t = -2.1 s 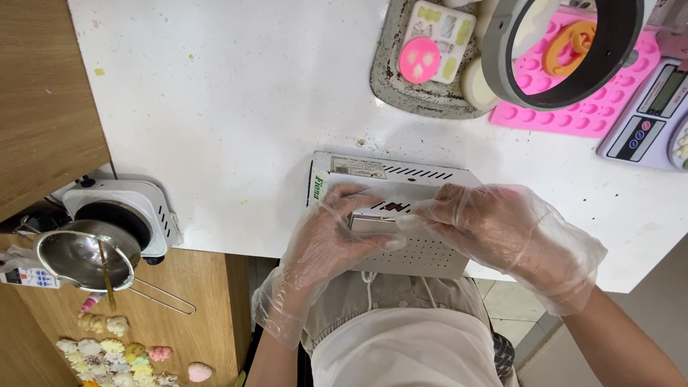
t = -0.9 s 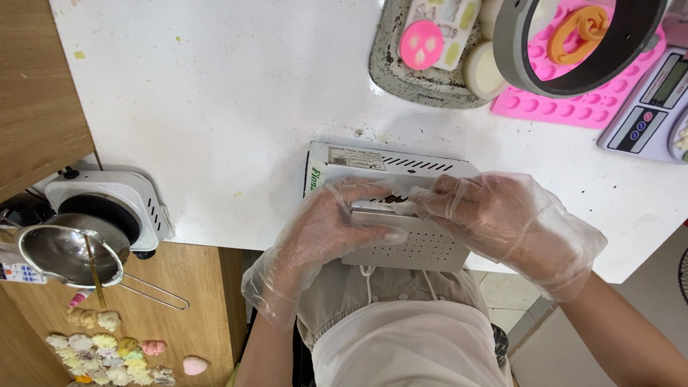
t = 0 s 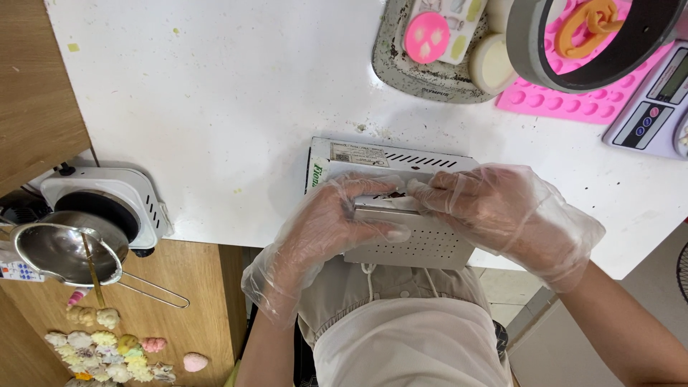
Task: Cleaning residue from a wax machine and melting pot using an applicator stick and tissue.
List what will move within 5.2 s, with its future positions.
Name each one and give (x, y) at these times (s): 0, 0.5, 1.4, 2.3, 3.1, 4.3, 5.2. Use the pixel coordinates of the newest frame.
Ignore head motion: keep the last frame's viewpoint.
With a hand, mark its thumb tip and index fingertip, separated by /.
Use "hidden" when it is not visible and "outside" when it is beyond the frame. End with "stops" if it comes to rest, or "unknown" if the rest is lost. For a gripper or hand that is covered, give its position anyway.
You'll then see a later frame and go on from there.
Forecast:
white wax machine with perforated metal top: (394, 202) (394, 202) (395, 202) (397, 201) (400, 199) (398, 192) (396, 177)
small applicator stick: (409, 190) (408, 190) (400, 191) (400, 187) (414, 180) (422, 185) (416, 212)
left hand: (401, 247)/(393, 186) (403, 246)/(394, 191) (396, 238)/(391, 189) (404, 237)/(388, 186) (386, 230)/(379, 182) (373, 211)/(368, 182) (54, 279)/(46, 260)
right hand: (440, 213)/(419, 192) (433, 208)/(416, 189) (417, 199)/(411, 184) (419, 196)/(417, 182) (425, 189)/(430, 178) (434, 192)/(438, 182) (431, 228)/(438, 211)

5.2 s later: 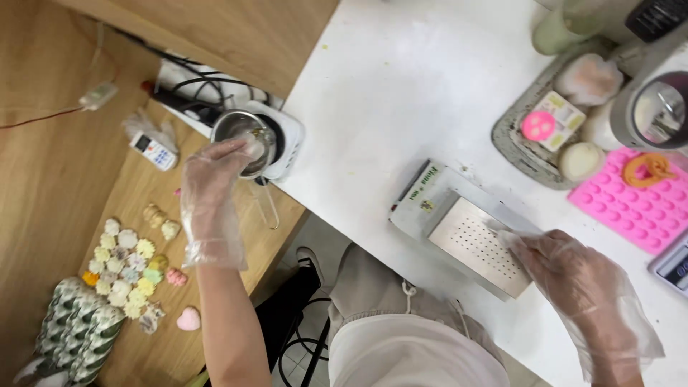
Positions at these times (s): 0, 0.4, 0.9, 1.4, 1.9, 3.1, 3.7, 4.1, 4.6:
small applicator stick: (503, 235) (496, 241) (546, 256) (583, 241) (527, 207) (496, 204) stops
left hand: (255, 150)/(250, 141) (221, 155)/(225, 155) (266, 150)/(264, 151) (447, 206)/(436, 178) (493, 149)/(471, 164) (489, 163)/(456, 174) (489, 162)/(454, 172) (486, 166)/(445, 178) (489, 164)/(451, 174)
right hand: (515, 249)/(520, 244) (515, 261)/(521, 254) (558, 266)/(564, 267) (599, 252)/(600, 253) (541, 214)/(563, 215) (509, 213)/(529, 213) (509, 212)/(523, 214) (503, 214)/(528, 215) (507, 215)/(514, 210)

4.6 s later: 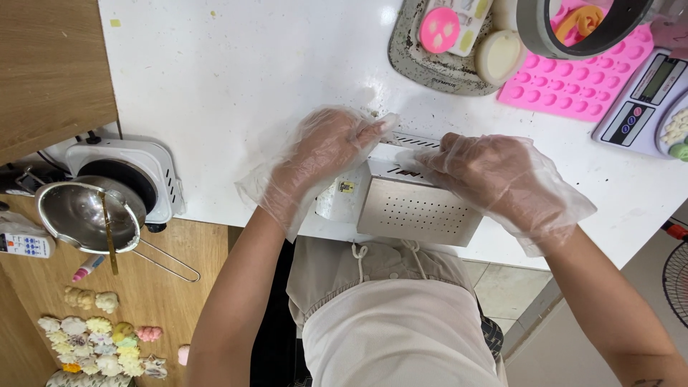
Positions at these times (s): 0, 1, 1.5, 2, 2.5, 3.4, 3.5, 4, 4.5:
small applicator stick: (414, 160) (399, 161) (386, 161) (391, 153) (389, 138) (65, 312) (36, 330) (54, 289) (368, 223)
crumpled white tissue: hidden hidden hidden hidden hidden (71, 322) (70, 317) (74, 313) (179, 234)
left hand: (390, 126)/(357, 145) (395, 123)/(365, 150) (391, 133)/(378, 155) (380, 142)/(350, 164) (368, 130)/(373, 144) (10, 309)/(69, 272) (7, 303)/(64, 275) (19, 292)/(70, 263) (212, 226)/(216, 189)
right hand: (431, 172)/(437, 158) (461, 155)/(406, 148) (445, 164)/(408, 140) (436, 166)/(407, 142) (410, 162)/(395, 140) (83, 319)/(83, 300) (46, 334)/(55, 310) (103, 291)/(35, 284) (367, 248)/(362, 233)

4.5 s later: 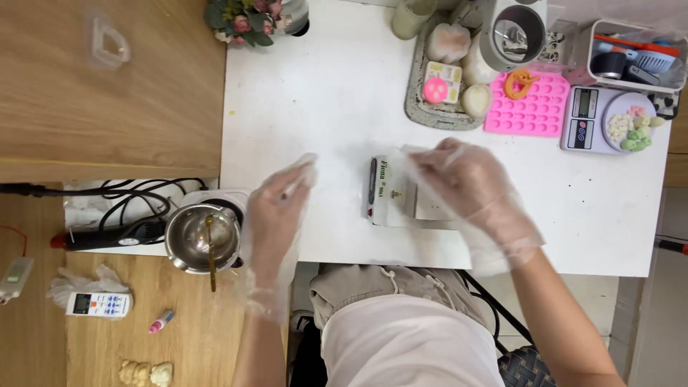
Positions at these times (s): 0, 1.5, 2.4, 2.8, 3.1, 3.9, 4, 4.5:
white wax machine with perforated metal top: (428, 191) (428, 191) (428, 191) (425, 189) (432, 189) (501, 206) (505, 209) (522, 195)
small applicator stick: (409, 153) (498, 155) (540, 236) (492, 183) (483, 168) (555, 145) (552, 148) (538, 182)
crumpled white tissue: (285, 196) (172, 257) hidden hidden hidden hidden hidden hidden
left hand: (308, 181)/(306, 167) (186, 239)/(181, 241) (377, 168)/(364, 165) (381, 159)/(366, 183) (389, 186)/(370, 191) (424, 246)/(418, 254) (433, 245)/(425, 252) (464, 231)/(455, 248)
right hand: (412, 169)/(406, 164) (507, 168)/(517, 175) (547, 230)/(523, 243) (496, 180)/(483, 186) (493, 167)/(474, 179) (556, 142)/(542, 155) (554, 143)/(544, 158) (679, 198)/(663, 200)

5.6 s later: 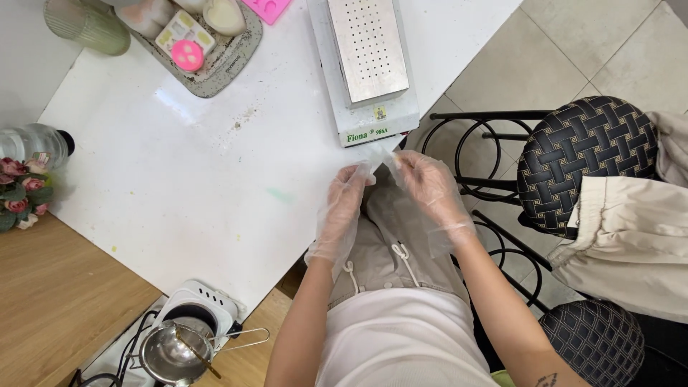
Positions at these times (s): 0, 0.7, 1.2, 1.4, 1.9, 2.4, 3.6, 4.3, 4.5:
small applicator stick: (391, 157) (408, 153) (367, 152) (365, 151) (364, 148) (364, 149) (350, 161) (366, 180) (357, 177)
crumpled white tissue: (370, 180) (351, 171) (365, 183) (357, 171) hidden hidden hidden hidden hidden
left hand: (365, 166)/(367, 169) (348, 161)/(346, 161) (367, 180)/(364, 173) (350, 154)/(362, 169) (345, 139)/(331, 146) (349, 134)/(341, 141) (337, 146)/(344, 151) (346, 179)/(344, 183) (347, 169)/(348, 173)
right hand: (401, 160)/(400, 154) (415, 162)/(420, 161) (377, 166)/(376, 162) (376, 164)/(375, 160) (372, 161)/(375, 160) (369, 159)/(372, 167) (355, 170)/(358, 173) (371, 190)/(375, 195) (362, 187)/(368, 190)

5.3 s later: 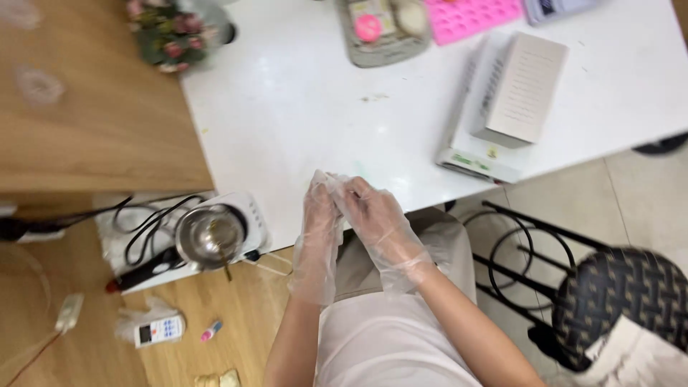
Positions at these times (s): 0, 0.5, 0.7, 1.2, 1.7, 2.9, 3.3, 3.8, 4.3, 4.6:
small applicator stick: (334, 183) (213, 268) (205, 277) (207, 272) (200, 265) (497, 146) (490, 140) (487, 147) stops
left hand: (319, 187)/(333, 178) (186, 286)/(188, 279) (191, 282)/(192, 278) (177, 278)/(192, 286) (179, 266)/(194, 274) (458, 139)/(451, 152) (466, 140)/(456, 148) (470, 144)/(459, 151) (473, 139)/(462, 150) (471, 138)/(459, 149)
right hand: (342, 193)/(345, 193) (210, 276)/(234, 266) (208, 283)/(222, 268) (222, 279)/(211, 270) (224, 267)/(216, 256) (496, 151)/(494, 163) (490, 143)/(488, 159) (488, 148)/(486, 165) stops

